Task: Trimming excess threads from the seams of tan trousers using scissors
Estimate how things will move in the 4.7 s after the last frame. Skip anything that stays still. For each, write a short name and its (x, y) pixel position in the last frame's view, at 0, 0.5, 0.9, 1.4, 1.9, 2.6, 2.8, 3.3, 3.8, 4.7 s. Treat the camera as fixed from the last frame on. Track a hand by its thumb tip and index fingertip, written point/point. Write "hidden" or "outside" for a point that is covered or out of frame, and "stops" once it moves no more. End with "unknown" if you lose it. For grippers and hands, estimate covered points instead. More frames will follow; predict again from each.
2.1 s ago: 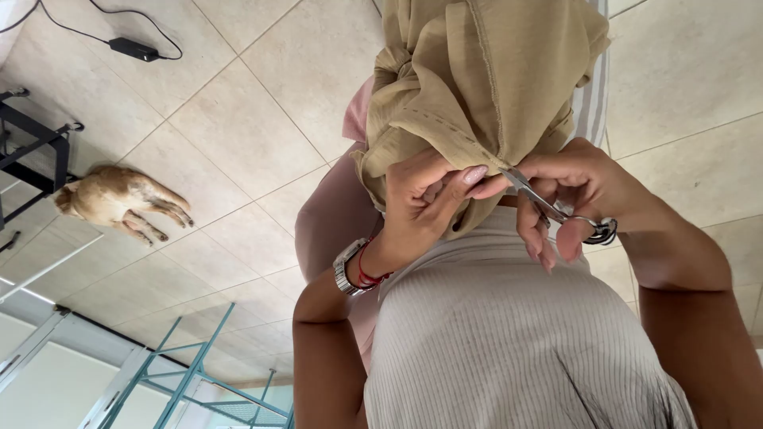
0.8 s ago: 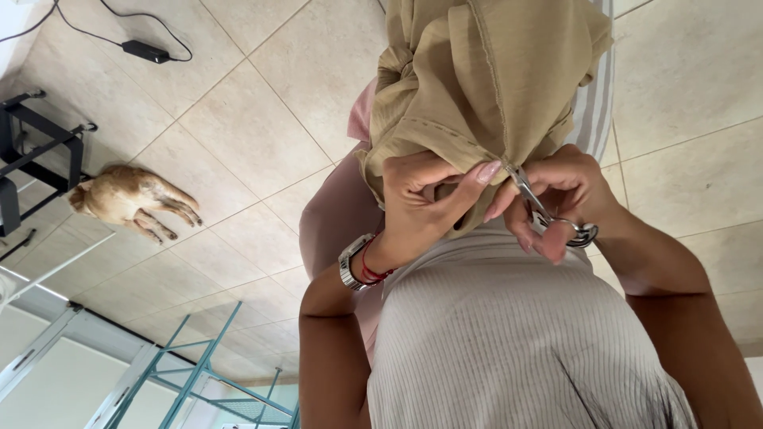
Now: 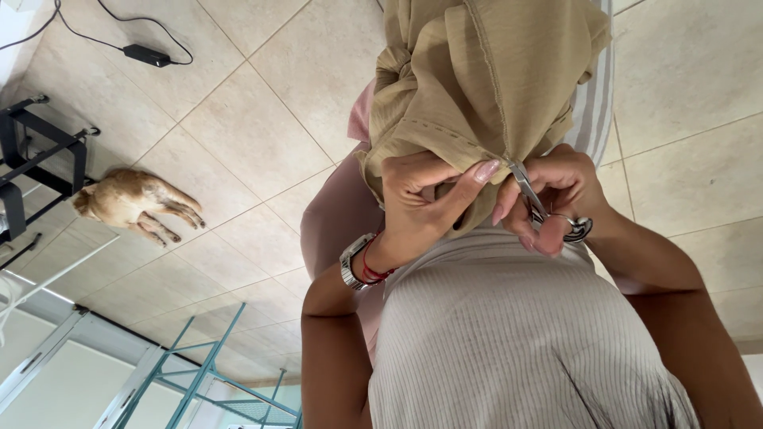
tan trousers: (482, 93) (483, 95) (483, 95) (485, 89) (489, 89) (478, 86) (488, 77) (488, 79) stops
small metal scissors: (539, 210) (548, 203) (533, 188) (549, 177) (536, 172) (539, 189) (544, 208) (556, 213) (548, 200) (560, 209)
left hand: (496, 166)/(498, 176) (478, 158)/(460, 197) (471, 180)/(465, 171) (473, 159)/(473, 141) (446, 172)/(448, 174) (361, 143)/(367, 150) (496, 216)/(489, 192) (464, 150)/(468, 169) (489, 171)/(461, 130) (495, 176)/(470, 164)
right hand: (546, 250)/(501, 215) (506, 188)/(533, 177) (501, 137)/(508, 144) (501, 144)/(510, 135) (482, 166)/(490, 138) (531, 139)/(533, 145) (529, 152)/(527, 165) (532, 155)/(535, 170) (517, 156)/(528, 167) (536, 171)/(553, 192)

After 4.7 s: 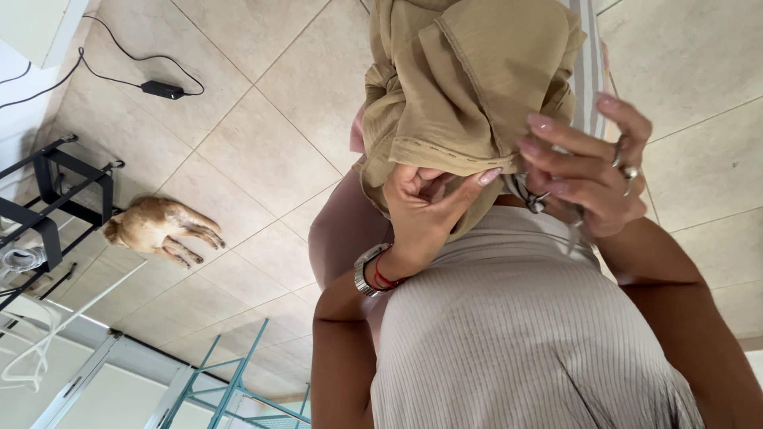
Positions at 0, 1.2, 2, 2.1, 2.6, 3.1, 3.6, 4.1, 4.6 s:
tan trousers: (467, 93) (475, 91) (485, 90) (487, 93) (484, 95) (479, 95) (476, 93) (483, 88) (483, 88)
small metal scissors: (554, 209) (557, 136) (687, 184) (711, 193) (557, 217) (550, 150) (571, 183) (553, 204) (548, 200)
left hand: (489, 182)/(463, 172) (405, 149)/(411, 111) (514, 145)/(515, 116) (520, 147)/(518, 117) (520, 145)/(511, 108) (395, 120)/(399, 81) (497, 144)/(496, 125) (520, 151)/(506, 120) (524, 152)/(512, 124)
right hand: (528, 174)/(545, 192) (553, 84)/(564, 101) (567, 155)/(605, 93) (631, 233)/(640, 137) (512, 251)/(514, 213) (558, 115)/(563, 135) (566, 162)/(576, 165) (506, 244)/(511, 196) (504, 236)/(511, 194)

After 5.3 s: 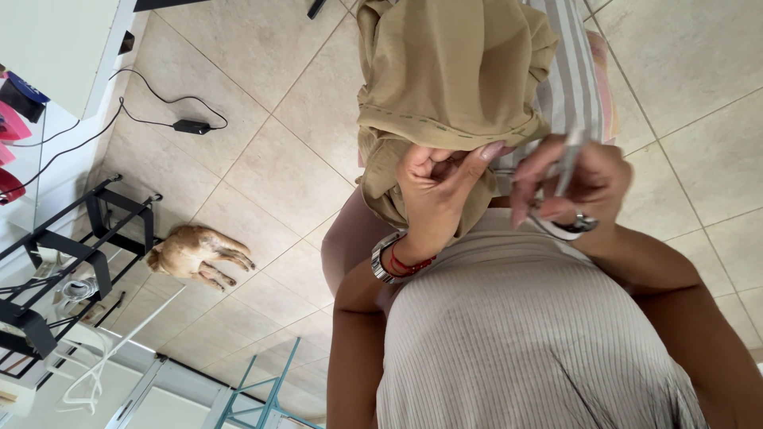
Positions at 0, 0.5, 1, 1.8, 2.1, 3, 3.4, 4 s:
small metal scissors: (564, 185) (566, 163) (581, 185) (568, 168) (567, 169) (554, 223) (514, 193) (510, 177)
left hand: (495, 152)/(485, 140) (497, 157)/(483, 121) (480, 139)/(463, 107) (420, 114)/(428, 142) (420, 113)/(429, 137) (473, 132)/(467, 120) (487, 145)/(473, 127) (490, 144)/(481, 136)
right hand: (537, 210)/(524, 175) (521, 142)/(541, 130) (555, 168)/(537, 171) (532, 150)/(531, 141) (531, 150)/(527, 138) (545, 272)/(485, 224) (490, 237)/(471, 208) (470, 210)/(476, 192)

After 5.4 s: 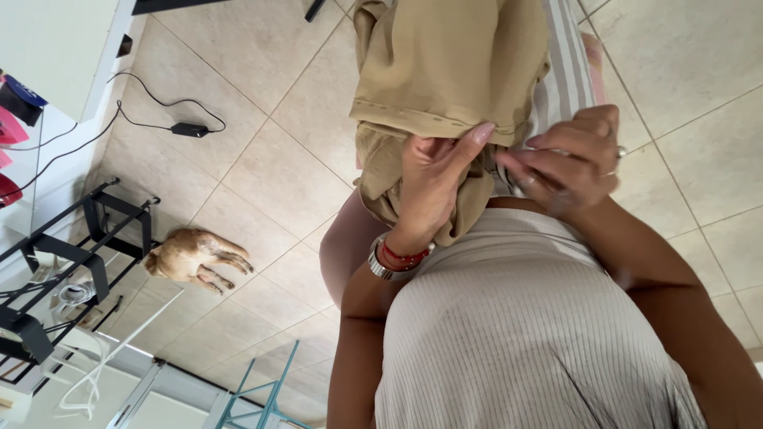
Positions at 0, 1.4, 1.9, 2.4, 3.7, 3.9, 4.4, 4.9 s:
tan trousers: (446, 95) (423, 90) (437, 75) (452, 80) (458, 90) stops
small metal scissors: (551, 181) hidden hidden (521, 142) (612, 162) (588, 158) (602, 144) (522, 189)
left hand: (485, 139)/(474, 112) (486, 82)/(478, 62) (446, 84)/(447, 71) (405, 102)/(422, 90) (495, 139)/(498, 121) (490, 138)/(491, 126) (498, 142)/(484, 128) (497, 146)/(490, 123)

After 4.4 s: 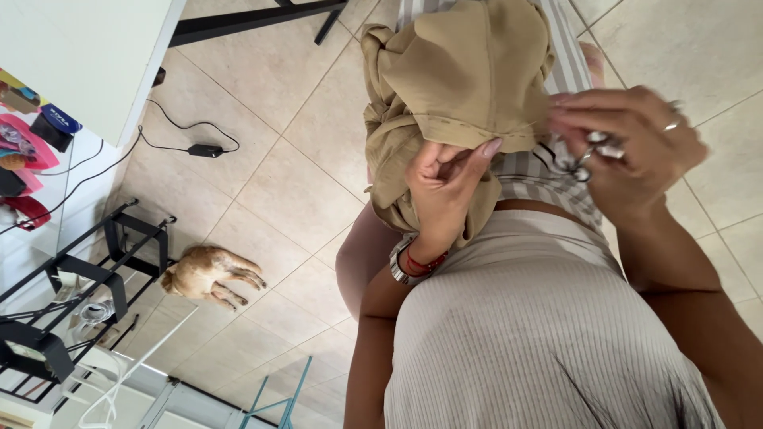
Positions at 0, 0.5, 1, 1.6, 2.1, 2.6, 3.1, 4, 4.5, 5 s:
small metal scissors: (596, 148) (520, 194) (521, 193) (520, 194) (568, 181) (523, 193) (566, 186) (525, 192) (524, 192) (527, 200)
left hand: (495, 149)/(481, 137) (494, 154)/(487, 131) (493, 149)/(490, 135) (498, 155)/(494, 144) (489, 154)/(484, 139) (501, 151)/(498, 140) (493, 146)/(490, 133) (502, 157)/(501, 148) (500, 157)/(501, 148) (499, 152)/(497, 140)
right hand: (556, 110)/(568, 113) (481, 228)/(490, 190) (484, 219)/(492, 191) (486, 220)/(490, 191) (545, 199)/(537, 177) (492, 220)/(490, 192) (543, 206)/(535, 180) (495, 221)/(498, 195) (493, 215)/(500, 191) (495, 232)/(499, 205)

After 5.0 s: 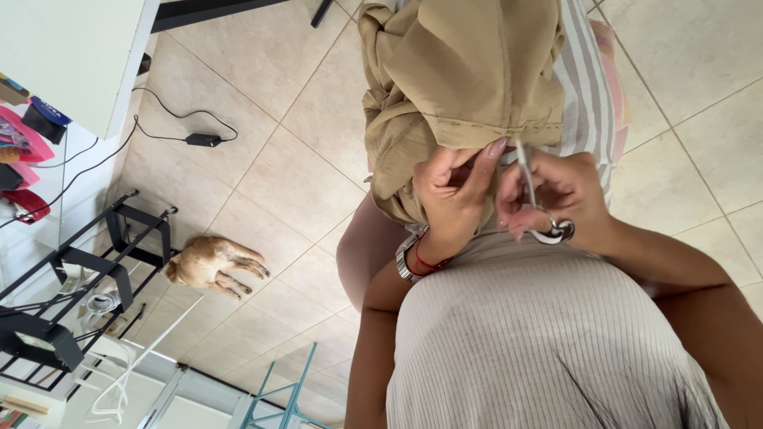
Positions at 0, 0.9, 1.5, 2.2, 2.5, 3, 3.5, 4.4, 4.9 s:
small metal scissors: (532, 193) (531, 188) (535, 186) (533, 186) (532, 187) (530, 186) (588, 171) (546, 179) (549, 176)
left hand: (503, 143)/(500, 130) (506, 146)/(502, 135) (508, 146)/(501, 133) (505, 147)/(499, 135) (503, 148)/(498, 136) (505, 148)/(498, 138) (500, 148)/(493, 151) (504, 146)/(500, 136) (520, 150)/(503, 143)
right hand: (498, 227)/(502, 198) (504, 218)/(503, 198) (508, 215)/(507, 195) (510, 214)/(507, 194) (509, 215)/(507, 197) (509, 210)/(505, 196) (586, 179)/(551, 166) (533, 205)/(517, 182) (519, 195)/(524, 184)

